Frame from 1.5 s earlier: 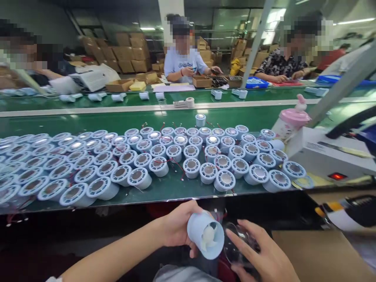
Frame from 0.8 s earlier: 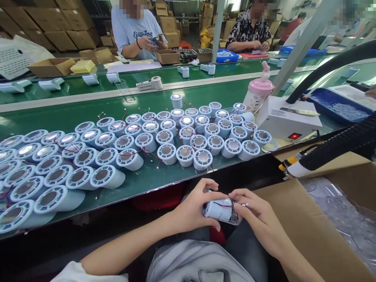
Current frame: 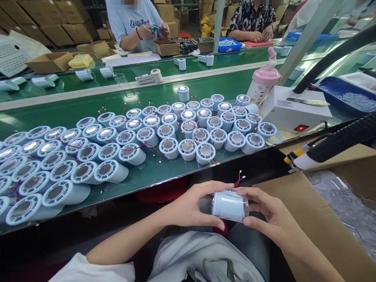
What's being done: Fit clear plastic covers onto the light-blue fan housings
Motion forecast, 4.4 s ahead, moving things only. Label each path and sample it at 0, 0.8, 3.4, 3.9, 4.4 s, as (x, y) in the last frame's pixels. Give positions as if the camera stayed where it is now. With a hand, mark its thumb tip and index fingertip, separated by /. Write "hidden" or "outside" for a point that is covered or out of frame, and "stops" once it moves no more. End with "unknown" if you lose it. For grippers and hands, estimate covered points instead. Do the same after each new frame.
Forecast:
light-blue fan housing: (228, 206) (230, 211) (189, 94) stops
light-blue fan housing: (132, 154) (132, 154) (119, 163) (133, 181) (177, 212)
left hand: (227, 235)/(235, 187) (226, 240)/(239, 193) (136, 155)/(119, 157) (154, 183)/(140, 172) (178, 188)/(188, 195)
right hand: (241, 217)/(235, 195) (244, 194)/(236, 202) unknown

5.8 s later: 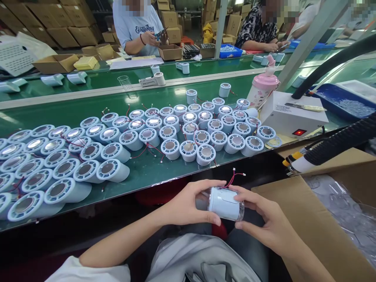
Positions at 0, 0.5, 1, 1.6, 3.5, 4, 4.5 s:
light-blue fan housing: (224, 204) (226, 209) (226, 209) (228, 210) hidden (175, 96) (175, 96)
light-blue fan housing: hidden hidden hidden hidden hidden (129, 161) (176, 198)
left hand: (223, 227)/(226, 183) (221, 238)/(233, 191) (220, 238)/(233, 193) (219, 236)/(235, 194) unknown
right hand: (237, 223)/(234, 199) (240, 224)/(235, 198) (240, 205)/(233, 196) (238, 190)/(230, 220) unknown

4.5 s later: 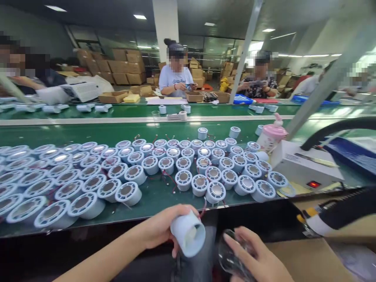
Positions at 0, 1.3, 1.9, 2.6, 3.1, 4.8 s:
light-blue fan housing: (188, 233) (235, 255) (237, 260) (238, 263) (235, 253) (230, 140)
left hand: (190, 210)/(197, 219) outside/(243, 231) outside/(245, 236) outside/(248, 241) (235, 275)/(239, 231) (187, 138)/(179, 143)

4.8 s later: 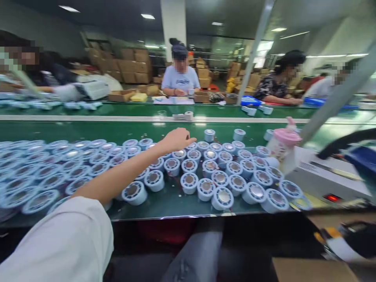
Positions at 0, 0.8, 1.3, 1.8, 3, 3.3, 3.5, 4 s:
light-blue fan housing: (154, 181) (170, 199) (224, 261) (238, 255) (253, 272) (254, 274) (254, 274) (256, 279)
clear plastic cover: hidden hidden (250, 246) (263, 271) outside outside outside outside
left hand: (195, 139)/(186, 143) (174, 205)/(169, 188) (239, 258)/(239, 258) outside/(252, 247) outside/(263, 248) outside/(264, 251) outside/(264, 252) outside/(269, 258)

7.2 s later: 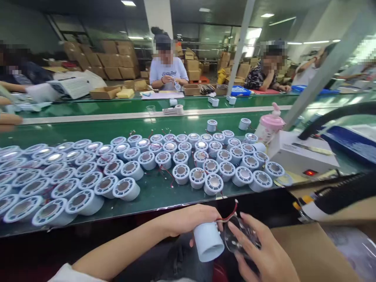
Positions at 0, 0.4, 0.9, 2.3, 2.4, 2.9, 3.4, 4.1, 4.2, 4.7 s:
light-blue fan housing: (209, 240) (221, 237) (231, 230) (289, 213) (285, 215) (264, 246) (263, 251) (263, 257) (262, 257) (259, 249)
clear plastic cover: hidden (247, 224) (248, 244) (298, 227) (293, 227) (276, 261) (277, 263) (278, 270) (277, 270) (273, 260)
left hand: (219, 215)/(221, 230) (230, 226)/(233, 233) (238, 259)/(242, 220) (295, 216)/(292, 205) (287, 221)/(285, 204) (258, 275)/(276, 233) outside/(272, 236) outside/(275, 242) outside/(275, 243) (257, 274)/(263, 232)

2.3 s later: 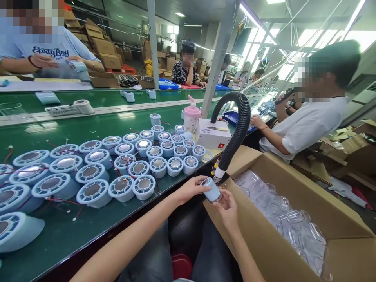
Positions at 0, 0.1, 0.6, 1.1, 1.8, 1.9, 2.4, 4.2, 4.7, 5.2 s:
light-blue fan housing: (210, 190) (208, 193) (191, 234) (188, 241) (190, 245) (190, 246) (189, 239) (105, 134) stops
clear plastic cover: (219, 197) (216, 198) (204, 237) (200, 241) (202, 246) (202, 246) (200, 239) hidden hidden hidden
light-blue fan housing: hidden hidden hidden hidden hidden hidden hidden (20, 233) (36, 236) (117, 260)
left hand: (214, 190)/(214, 181) (209, 198)/(209, 183) (188, 265)/(199, 215) (183, 279)/(195, 220) outside/(195, 226) outside/(194, 226) (185, 266)/(190, 220) (102, 122)/(113, 130) (81, 226)/(43, 241) (125, 223)/(141, 234)
right hand: (214, 200)/(219, 192) (212, 205)/(216, 195) (204, 252)/(202, 227) (204, 247)/(198, 225) (204, 221)/(200, 240) (203, 219)/(198, 244) (204, 230)/(198, 230) unknown

